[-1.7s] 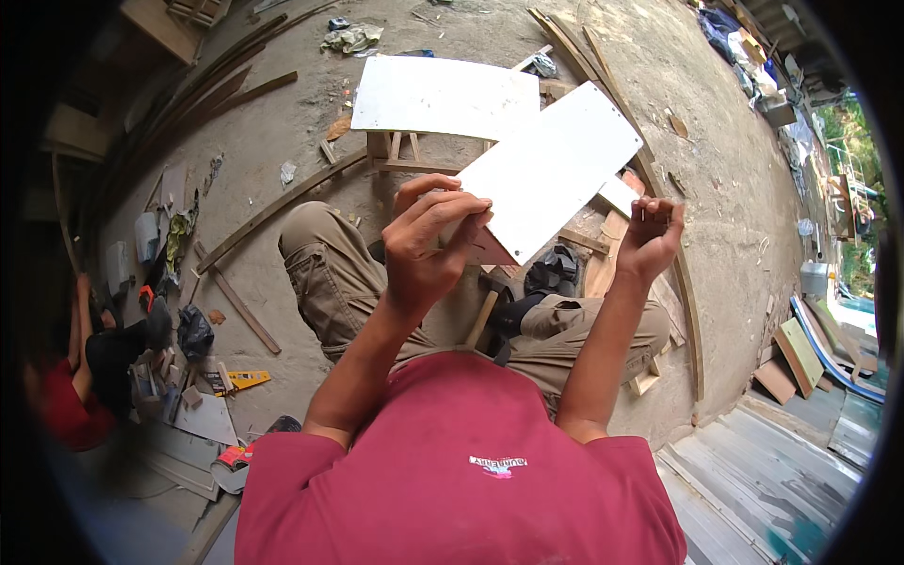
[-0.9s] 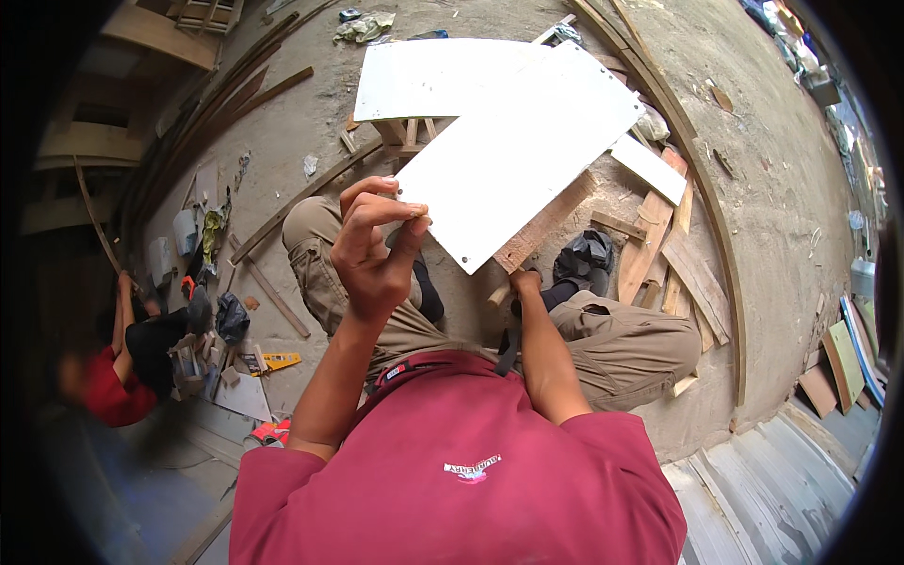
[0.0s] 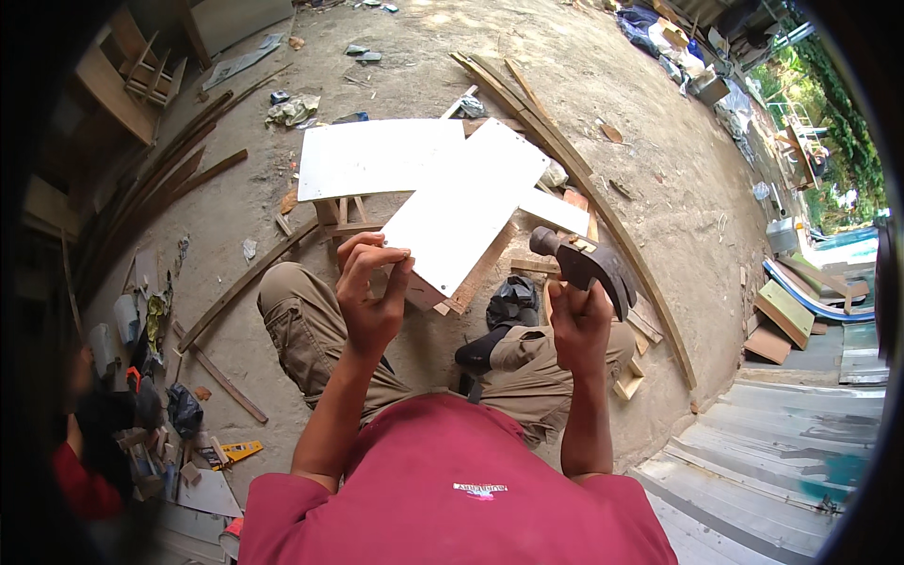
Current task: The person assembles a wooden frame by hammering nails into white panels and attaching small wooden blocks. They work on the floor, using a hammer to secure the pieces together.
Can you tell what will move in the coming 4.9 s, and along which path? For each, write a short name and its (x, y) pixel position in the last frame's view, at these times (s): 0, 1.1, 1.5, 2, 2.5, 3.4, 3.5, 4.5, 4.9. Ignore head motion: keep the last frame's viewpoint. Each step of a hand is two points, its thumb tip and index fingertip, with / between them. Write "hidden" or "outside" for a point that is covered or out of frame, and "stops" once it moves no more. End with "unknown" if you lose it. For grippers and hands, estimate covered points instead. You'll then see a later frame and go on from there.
wooden frame with white panels: (463, 212) (445, 229) (451, 233) (450, 232) (457, 223) (463, 217) (461, 216) (452, 227) (461, 230)
claw hammer with wooden handle: (582, 275) (527, 145) (484, 145) (513, 150) (607, 160) (602, 226) (602, 223) (518, 174) (520, 214)
right hand: (551, 290)/(561, 279) (593, 164)/(525, 134) (496, 117)/(502, 122) (502, 134)/(512, 143) (664, 123)/(628, 142) (658, 189)/(623, 192) (663, 193)/(623, 188) (581, 162)/(526, 148) (593, 152)/(516, 189)

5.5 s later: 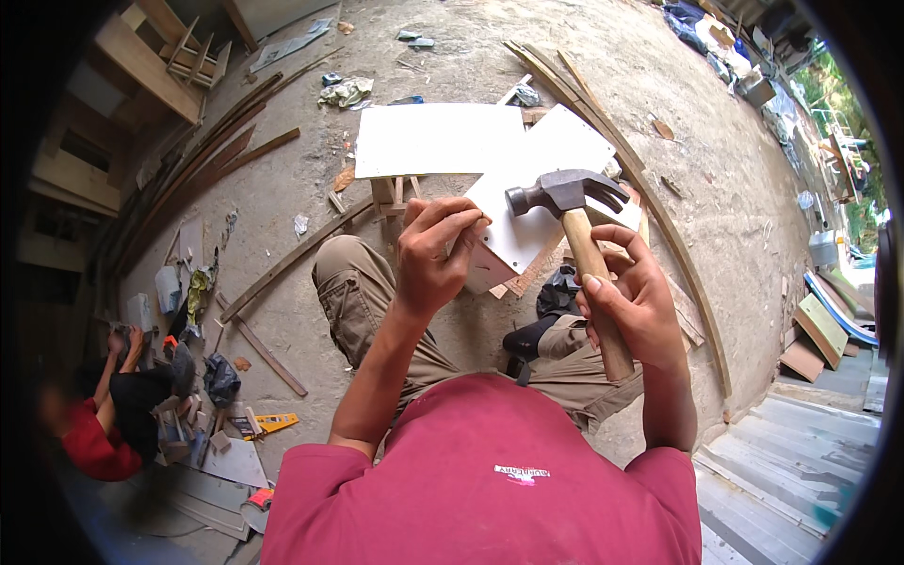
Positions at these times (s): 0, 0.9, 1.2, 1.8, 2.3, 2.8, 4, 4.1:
wooden frame with white panels: (525, 223) (520, 223) (516, 245) (521, 234) (520, 231) (517, 244) stops
claw hammer with wooden handle: (582, 243) (572, 219) (546, 237) (559, 220) (564, 216) (545, 232) (549, 241) (553, 237)
right hand: (589, 282)/(595, 234) (574, 291)/(581, 220) (574, 309)/(566, 227) (586, 302)/(571, 221) (590, 300)/(576, 218) (582, 303)/(563, 224) (576, 315)/(564, 240) (582, 314)/(573, 237)

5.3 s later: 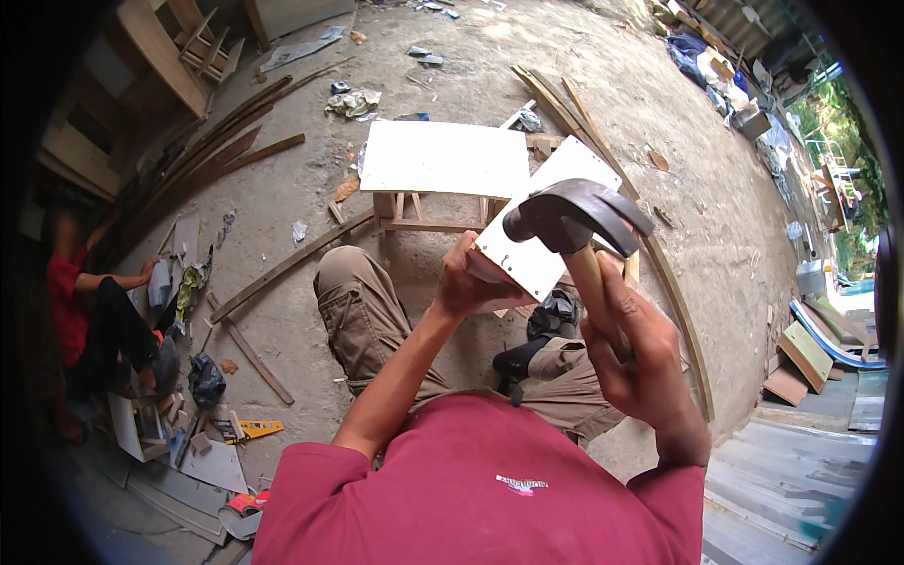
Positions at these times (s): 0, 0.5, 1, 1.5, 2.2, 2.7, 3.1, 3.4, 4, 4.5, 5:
wooden frame with white panels: (528, 251) (527, 237) (526, 237) (533, 233) (529, 250) (530, 233) (519, 255) (509, 271) (531, 262) (514, 242) (512, 224)
claw hammer with wooden handle: (582, 254) (609, 254) (626, 253) (641, 250) (597, 281) (614, 264) (619, 257) (603, 248) (629, 240) (603, 226) (582, 205)
left hand: (527, 291)/(494, 246) (522, 287)/(494, 241) (521, 288)/(497, 237) (520, 285)/(497, 237) (515, 288)/(496, 238) (520, 285)/(494, 243) (522, 268)/(517, 233) (519, 265)/(516, 234) (532, 266)/(529, 243) (504, 137)/(519, 167) (503, 117)/(513, 136)
right hand: (598, 331)/(603, 257) (607, 331)/(628, 253) (608, 328)/(632, 252) (608, 322)/(644, 251) (598, 351)/(619, 276) (595, 337)/(629, 265) (605, 320)/(633, 258) (593, 308)/(604, 249) (603, 273)/(619, 246) (589, 219)/(593, 223) (564, 202)/(563, 206)

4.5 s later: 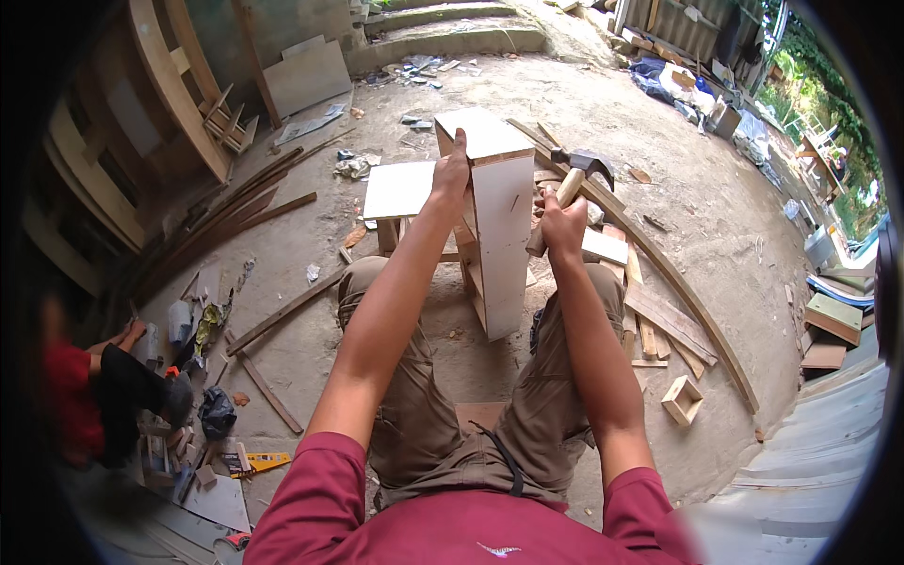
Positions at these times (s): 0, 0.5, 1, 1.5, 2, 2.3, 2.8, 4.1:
wooden frame with white panels: (492, 219) (490, 208) (459, 214) (454, 215) (462, 218) (459, 224) (456, 218) (419, 227)
claw hammer with wooden handle: (568, 191) (546, 180) (510, 180) (511, 181) (515, 180) (515, 179) (513, 183) (499, 181)
thin dark nail: (517, 198) (517, 198) (517, 198) (517, 198) (468, 184) (464, 183) (446, 160) hidden
left hand: (462, 127)/(484, 156) (463, 119)/(477, 136) (464, 162)/(453, 158) (458, 191)/(446, 180) (461, 185)/(452, 183) (462, 184)/(453, 178) (433, 159)/(433, 158) (331, 175)/(335, 178)
right hand: (551, 184)/(560, 193) (529, 179)/(533, 189) (490, 175)/(504, 181) (482, 173)/(498, 184) (482, 174)/(501, 182) (480, 172)/(502, 181) (481, 173)/(498, 182) (476, 192)/(476, 184)

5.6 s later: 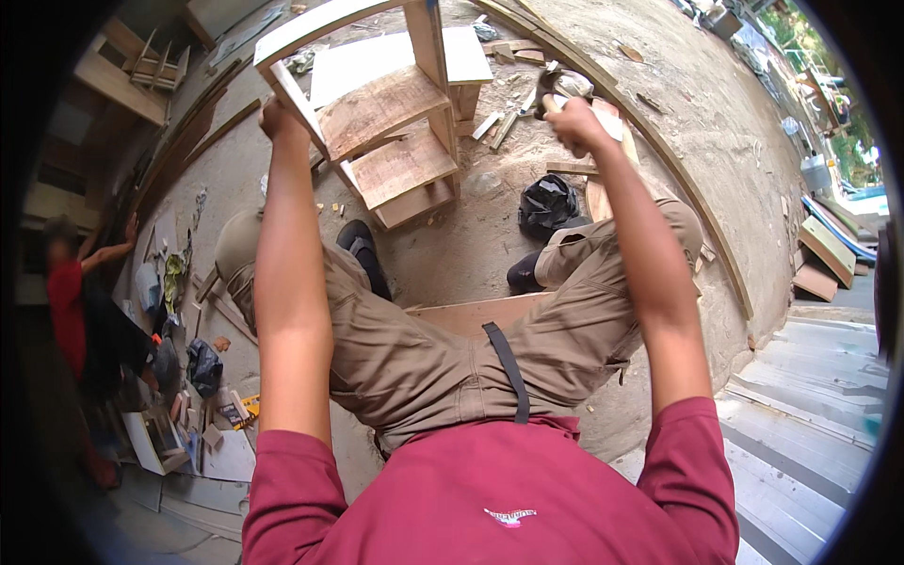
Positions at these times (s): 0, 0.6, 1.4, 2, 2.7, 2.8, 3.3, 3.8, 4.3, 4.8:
wooden frame with white panels: (379, 120) (348, 138) (422, 86) (497, 87) (513, 121) (502, 126) (477, 134) (414, 132) (406, 141) (409, 146)
claw hammer with wooden handle: (557, 102) (518, 201) (518, 201) (518, 201) (518, 201) (518, 201) (518, 201) hidden hidden hidden
small brown wooden block: (571, 168) (571, 168) (543, 89) (516, 149) (574, 147) (576, 149) (572, 122) (504, 110) (501, 117) (499, 122)
left hand: (279, 91)/(280, 89) (275, 149)/(305, 137) (346, 104)/(354, 106) (452, 93)/(462, 98) (385, 165)/(389, 168) (395, 170)/(400, 175) (400, 162)/(412, 171) (338, 186)/(356, 190) (333, 196)/(350, 201) (332, 201)/(346, 205)
right hand: (547, 122)/(554, 123) (539, 180)/(545, 170) (525, 86)/(538, 91) (473, 160)/(535, 131) (531, 153)/(557, 141) (536, 154)/(552, 148) (549, 104)/(547, 113) (480, 97)/(483, 107) (484, 103)/(483, 110) (478, 114)/(474, 119)

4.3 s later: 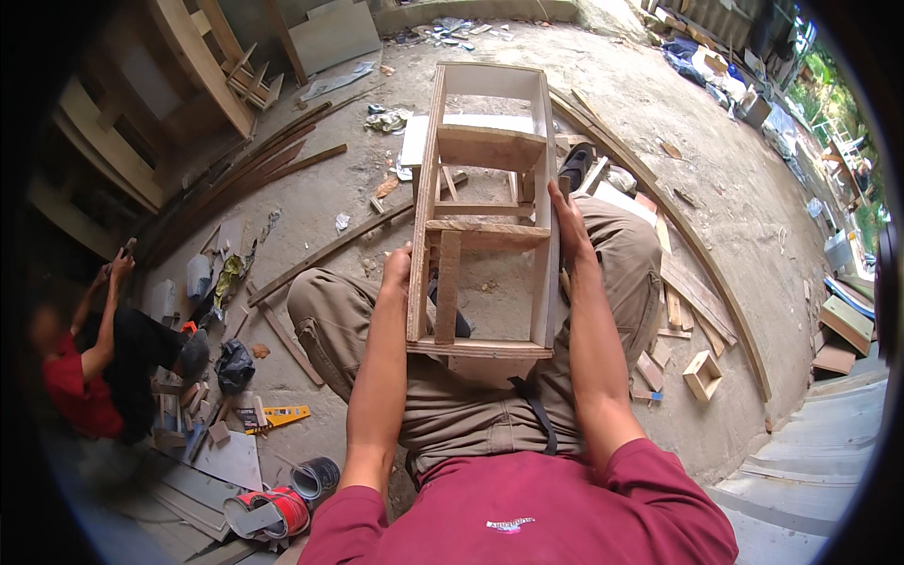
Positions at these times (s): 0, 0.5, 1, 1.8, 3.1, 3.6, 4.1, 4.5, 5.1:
wooden frame with white panels: (484, 205) (483, 212) (480, 229) (483, 222) stops
small brown wooden block: (564, 195) (560, 201) (549, 214) (503, 282) (508, 280) (507, 280) (510, 273) (639, 267) (647, 341)
left hand: (412, 240)/(427, 247) (409, 245)/(421, 252) (421, 270)/(430, 273) (473, 225)/(476, 224) (503, 238)/(498, 237) (503, 233)/(496, 236) (503, 234)/(498, 235) (505, 210)/(502, 217) (555, 221)/(551, 223)
right hand: (552, 182)/(548, 190) (544, 192)/(539, 198) (545, 203)/(534, 214) (498, 264)/(498, 271) (505, 262)/(500, 267) (505, 263)/(501, 267) (508, 258)/(504, 262) (633, 242)/(632, 252) (641, 336)/(649, 344)

